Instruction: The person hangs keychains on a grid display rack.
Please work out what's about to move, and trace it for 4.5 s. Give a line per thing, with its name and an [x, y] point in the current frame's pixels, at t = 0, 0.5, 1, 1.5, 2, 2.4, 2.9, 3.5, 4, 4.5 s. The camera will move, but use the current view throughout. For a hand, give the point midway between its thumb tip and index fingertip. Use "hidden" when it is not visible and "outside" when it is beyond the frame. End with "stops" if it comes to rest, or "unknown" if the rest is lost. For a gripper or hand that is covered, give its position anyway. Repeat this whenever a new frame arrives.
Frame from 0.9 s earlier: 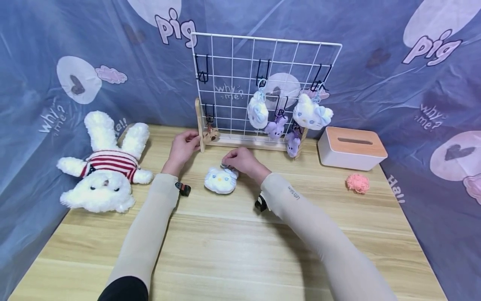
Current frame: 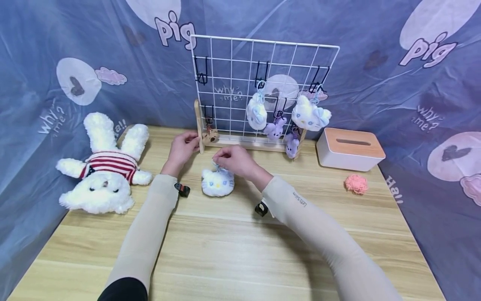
white and blue plush cat keychain: [217, 182] [214, 177] [210, 173] [207, 168] [207, 150] [204, 139] [200, 127] [197, 110] [202, 107] [202, 106]
right hand: [217, 161] [215, 159] [209, 152] [206, 144] [206, 129] [202, 116] [199, 100] [196, 80] [202, 76] [204, 75]

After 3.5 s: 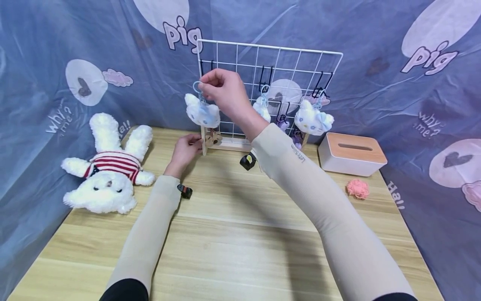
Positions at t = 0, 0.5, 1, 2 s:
right hand: [202, 83] [208, 79] [210, 78] [214, 78]

